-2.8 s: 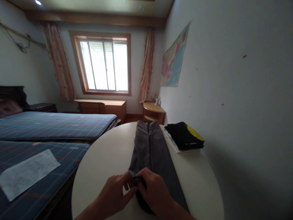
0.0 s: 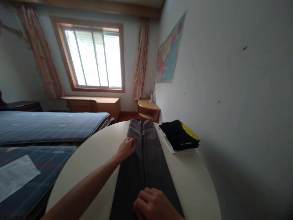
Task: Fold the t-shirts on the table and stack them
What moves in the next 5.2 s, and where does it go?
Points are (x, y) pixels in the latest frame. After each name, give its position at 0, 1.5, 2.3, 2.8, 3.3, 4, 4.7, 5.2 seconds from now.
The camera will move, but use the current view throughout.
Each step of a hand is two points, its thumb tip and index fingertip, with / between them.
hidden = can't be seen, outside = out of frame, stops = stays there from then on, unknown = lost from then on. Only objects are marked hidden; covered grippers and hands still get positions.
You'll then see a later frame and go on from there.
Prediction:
gray shirt: (144, 168) (144, 172) (143, 154) (143, 152) (141, 182) (142, 181) (141, 160) (142, 164)
right hand: (138, 209)/(140, 207) outside (156, 158)/(152, 152) (160, 180)/(156, 180) outside (169, 201)/(167, 192) (157, 126)/(155, 125) (148, 137)/(149, 132)

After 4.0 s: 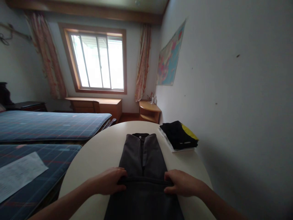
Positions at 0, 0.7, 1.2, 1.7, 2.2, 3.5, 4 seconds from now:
gray shirt: (144, 176) (143, 157) (143, 162) (143, 163) (143, 163) (144, 163) (145, 165)
left hand: (122, 188)/(124, 183) (130, 126)/(130, 125) (132, 139)/(132, 132) (134, 141)/(134, 136) (130, 139)/(130, 135) (127, 153)/(133, 138) (127, 160)/(134, 147)
right hand: (168, 193)/(167, 185) (158, 126)/(156, 125) (150, 137)/(150, 132) (146, 139)/(147, 135) (152, 139)/(151, 136) (157, 142)/(156, 138) (158, 154)/(156, 150)

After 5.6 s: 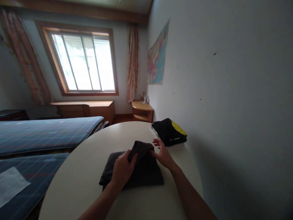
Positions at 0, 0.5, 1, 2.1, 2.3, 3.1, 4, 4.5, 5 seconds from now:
gray shirt: (140, 166) (138, 167) (130, 166) (131, 172) (131, 172) (133, 173) (160, 124) (170, 128) (171, 129)
left hand: (135, 153)/(134, 157) (133, 153)/(133, 156) (150, 180)/(152, 172) (128, 160)/(128, 150) (128, 164)/(127, 153) (119, 153)/(118, 146) (124, 162)/(123, 150) (124, 163)/(124, 150) (124, 164)/(127, 155)
right hand: (151, 151)/(154, 140) (151, 153)/(149, 147) (155, 149)/(152, 147) (130, 164)/(131, 151) (131, 167)/(133, 153) (130, 160)/(133, 152) (159, 114)/(161, 112) (172, 120)/(175, 120) (162, 123)/(167, 121)

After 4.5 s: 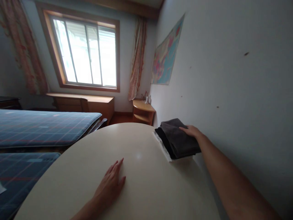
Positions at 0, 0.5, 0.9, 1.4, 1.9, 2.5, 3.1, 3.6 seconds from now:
gray shirt: (179, 137) (183, 141) (183, 141) (183, 141) (183, 141) (187, 139) outside outside
left hand: (121, 176)/(122, 159) (122, 177)/(126, 166) (123, 176)/(127, 167) (130, 182)/(131, 165) (130, 182)/(131, 165) (127, 182)/(129, 168) (151, 172)/(139, 141) (106, 123)/(111, 121)
right hand: (179, 127)/(183, 127) (168, 129)/(173, 127) (164, 133)/(165, 129) (143, 181)/(147, 164) (143, 180)/(147, 165) (171, 136)/(171, 135) (207, 101)/(189, 104) (175, 142)/(172, 137)

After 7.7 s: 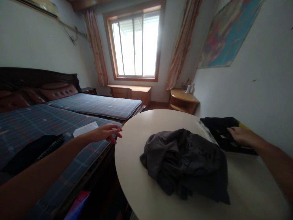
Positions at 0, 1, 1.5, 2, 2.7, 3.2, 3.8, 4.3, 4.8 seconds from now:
black t-shirt with yellow print: hidden hidden hidden hidden (199, 156) (242, 198) (242, 198) (242, 198) hidden
long black garment: hidden hidden hidden hidden (241, 132) outside hidden hidden hidden
left hand: (122, 130)/(122, 132) (232, 91)/(222, 93) outside (198, 62)/(203, 58) (179, 149)/(186, 142) (216, 134)/(208, 111) unknown

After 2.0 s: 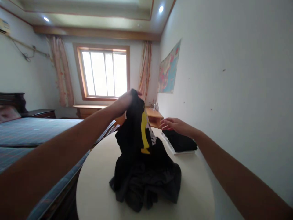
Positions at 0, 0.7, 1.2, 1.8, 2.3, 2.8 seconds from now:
black t-shirt with yellow print: (138, 137) (148, 159) (143, 168) (143, 168) (143, 168) hidden
long black garment: (179, 141) (178, 136) (176, 136) (168, 132) (155, 126) (151, 148)
left hand: (140, 98)/(143, 95) (144, 160)/(148, 152) (160, 141)/(156, 125) unknown
right hand: (163, 122)/(160, 125) (182, 140)/(180, 140) (182, 119)/(177, 111) (170, 129)/(173, 123) (167, 140)/(166, 143) (158, 137)/(158, 133)

